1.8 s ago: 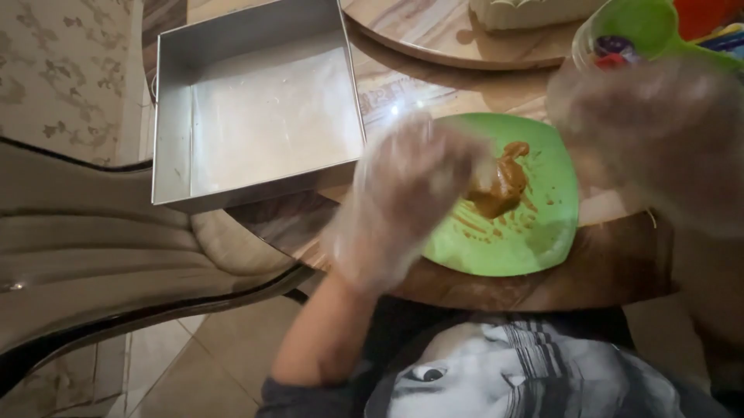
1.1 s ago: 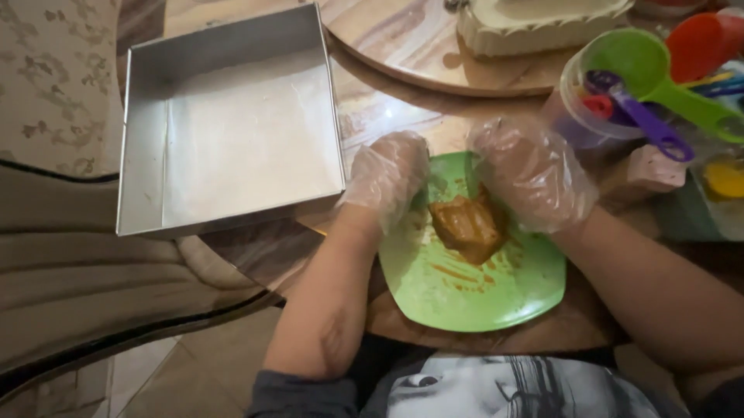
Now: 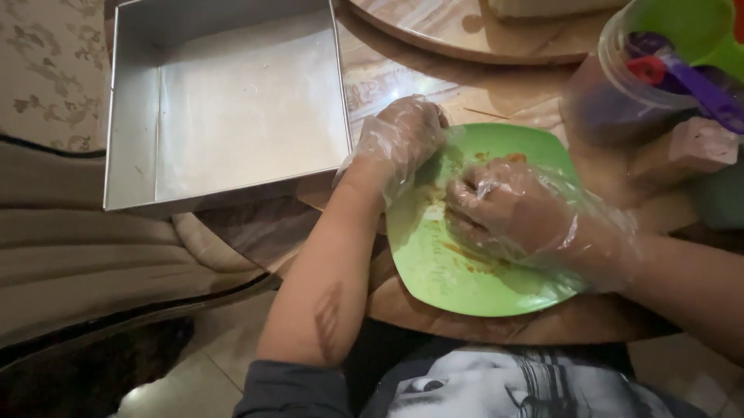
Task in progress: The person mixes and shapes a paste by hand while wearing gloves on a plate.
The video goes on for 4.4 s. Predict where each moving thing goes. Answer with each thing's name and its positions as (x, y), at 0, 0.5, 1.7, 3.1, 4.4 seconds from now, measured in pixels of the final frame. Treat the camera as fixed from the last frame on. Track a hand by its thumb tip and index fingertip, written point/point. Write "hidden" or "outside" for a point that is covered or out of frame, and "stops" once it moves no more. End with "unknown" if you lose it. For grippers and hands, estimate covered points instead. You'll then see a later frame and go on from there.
green plastic plate: (486, 219) (482, 211) (475, 206) (482, 205) (489, 200)
lump of brown paste: (486, 202) (474, 193) (490, 219) (476, 204) (491, 195)
left hand: (442, 126)/(444, 136) (445, 135)/(442, 133) (435, 126)/(442, 123) (447, 128)/(427, 119) (463, 118)/(426, 122)
right hand: (457, 224)/(449, 187) (450, 199)/(477, 191) (449, 186)/(427, 171) (450, 227)/(453, 207) (478, 218)/(498, 136)

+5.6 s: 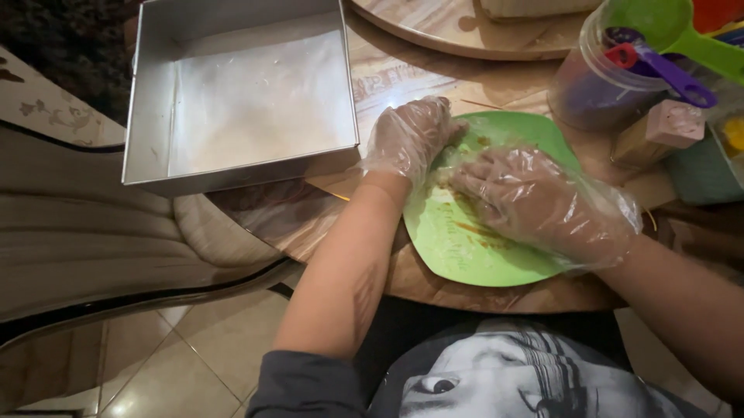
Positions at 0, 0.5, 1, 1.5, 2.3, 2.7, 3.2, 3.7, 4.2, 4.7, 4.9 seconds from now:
lump of brown paste: hidden hidden hidden (527, 182) (515, 191) (516, 193) (508, 196) (522, 182) (484, 155) (463, 180) (463, 180)
left hand: (459, 128)/(442, 117) (462, 123)/(437, 116) (457, 123)/(438, 116) (453, 124)/(431, 118) (457, 122)/(422, 118) (455, 125)/(424, 121) (455, 123)/(430, 120) (459, 119)/(429, 119) (460, 114)/(431, 119) (460, 112)/(429, 110) (462, 112)/(432, 113)
right hand: (482, 219)/(461, 179) (483, 207)/(499, 196) (485, 194)/(507, 205) (531, 126)/(528, 159) (597, 194)/(544, 142) (517, 230)/(507, 149) (509, 219)/(521, 189) (521, 185)/(521, 187) (504, 166)/(477, 149) (523, 154)/(507, 144) (505, 141)/(506, 167)

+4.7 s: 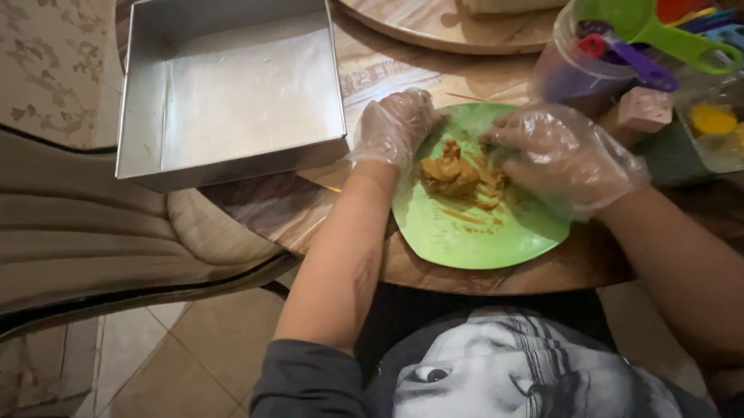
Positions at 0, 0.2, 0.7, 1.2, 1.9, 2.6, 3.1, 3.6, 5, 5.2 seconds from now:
green plastic plate: (480, 187) (482, 188) (478, 183) (474, 205) (474, 163) (472, 171) (468, 169) (475, 181) (465, 195) (465, 187)
lump of brown paste: (450, 175) (450, 175) (450, 175) (447, 188) (444, 155) (440, 159) (438, 160) (437, 163) stops
left hand: (447, 109)/(417, 109) (448, 109)/(420, 111) (450, 106)/(421, 117) (457, 116)/(430, 123) (422, 95)/(403, 117) (456, 71)/(429, 102) (460, 68)/(430, 101) (426, 137)/(453, 91) (447, 97)/(426, 99) (459, 102)/(422, 104)
right hand: (506, 148)/(491, 139) (488, 135)/(490, 160) (495, 188)/(485, 166) (474, 225)/(479, 194) (484, 193)/(472, 140) (481, 172)/(477, 169) (477, 179)/(475, 165) (481, 173)/(479, 173) (463, 184)/(450, 154) (471, 181)/(451, 156)

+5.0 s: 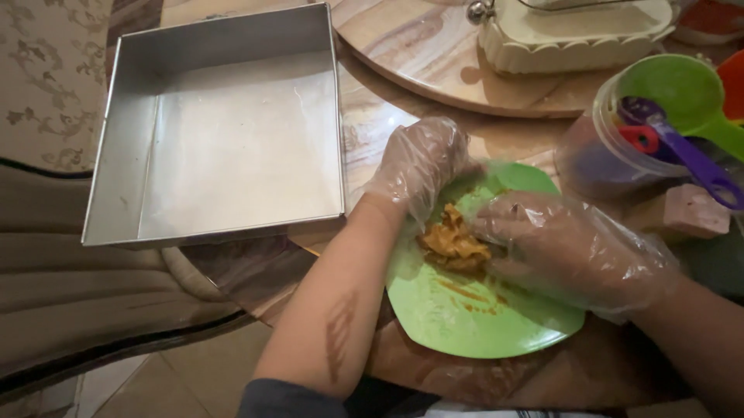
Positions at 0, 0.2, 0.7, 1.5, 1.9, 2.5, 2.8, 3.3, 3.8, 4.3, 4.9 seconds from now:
green plastic plate: (484, 260) (485, 255) (486, 254) (480, 247) (482, 247) (489, 249) (491, 249) (492, 249) (492, 247) (487, 244) (485, 241)
lump of brown paste: (453, 243) (455, 236) (458, 241) (457, 231) (457, 243) (460, 245) (464, 237) (463, 232) (469, 232) (466, 228) (475, 222)
left hand: (471, 151)/(448, 150) (485, 161)/(443, 158) (485, 159)/(445, 160) (481, 157)/(442, 163) (483, 160)/(440, 160) (487, 158)/(451, 161) (491, 157)/(447, 152) (487, 157)/(444, 155) (491, 154)/(446, 150) (486, 152)/(447, 150) (484, 149)/(443, 149)
right hand: (486, 261)/(473, 226) (494, 254)/(474, 225) (514, 250)/(505, 243) (527, 252)/(509, 259) (523, 247)/(501, 238) (504, 208)/(494, 215) (489, 217)/(492, 248) (491, 242)/(495, 231) (505, 208)/(500, 234) (507, 234)/(507, 263) (573, 253)/(563, 223)

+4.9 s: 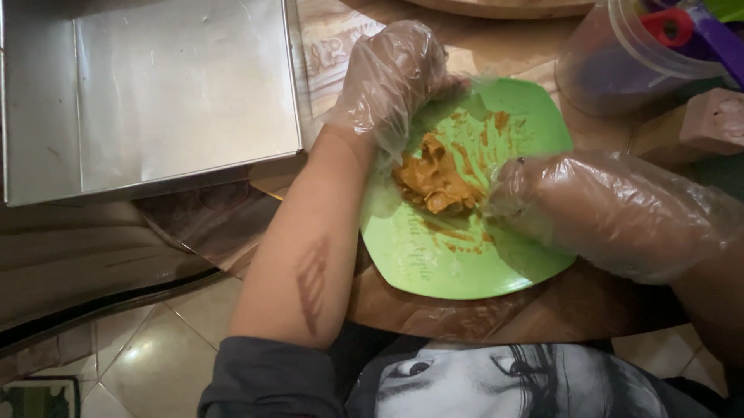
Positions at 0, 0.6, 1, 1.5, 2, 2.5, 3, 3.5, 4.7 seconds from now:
green plastic plate: (468, 190) (472, 192) (477, 198) (486, 192) (496, 191) (501, 178) (510, 174) (516, 175) (509, 180)
lump of brown paste: (436, 180) (420, 185) (453, 199) stops
left hand: (466, 80)/(418, 84) (473, 83)/(426, 86) (476, 92)/(422, 77) (485, 83)/(435, 79) (489, 78)/(444, 83) (478, 85)/(446, 70) (498, 69)/(453, 72) (499, 70)/(456, 69) (492, 72)/(451, 66)
right hand: (562, 206)/(553, 169) (486, 198)/(455, 185) (528, 124)/(493, 140) (572, 206)/(540, 178) (515, 227)/(526, 206) (537, 219)/(528, 200) (546, 203)/(537, 199) (541, 122)/(523, 133) (559, 132)/(520, 128)

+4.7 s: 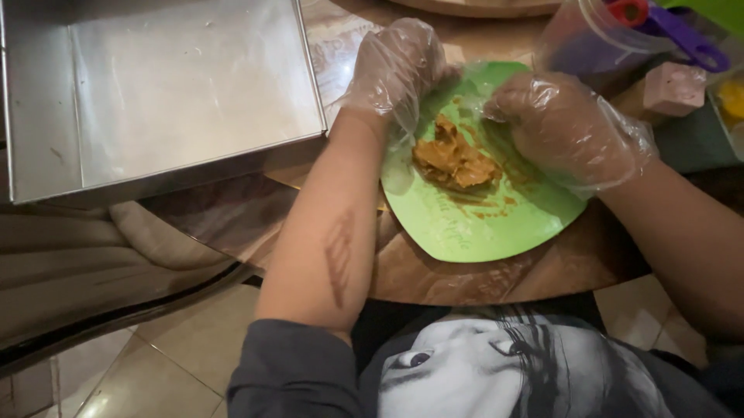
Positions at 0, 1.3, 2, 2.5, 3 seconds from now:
green plastic plate: (481, 164) (481, 154) (481, 161) (474, 167) (441, 193)
left hand: (459, 68)/(422, 64) (458, 62)/(418, 58) (453, 62)/(421, 70) (454, 76)/(416, 74) (473, 214)/(462, 211)
right hand: (521, 114)/(488, 113) (520, 178)/(518, 166) (515, 153)/(510, 155) (475, 116)/(458, 108) (463, 116)/(453, 96)

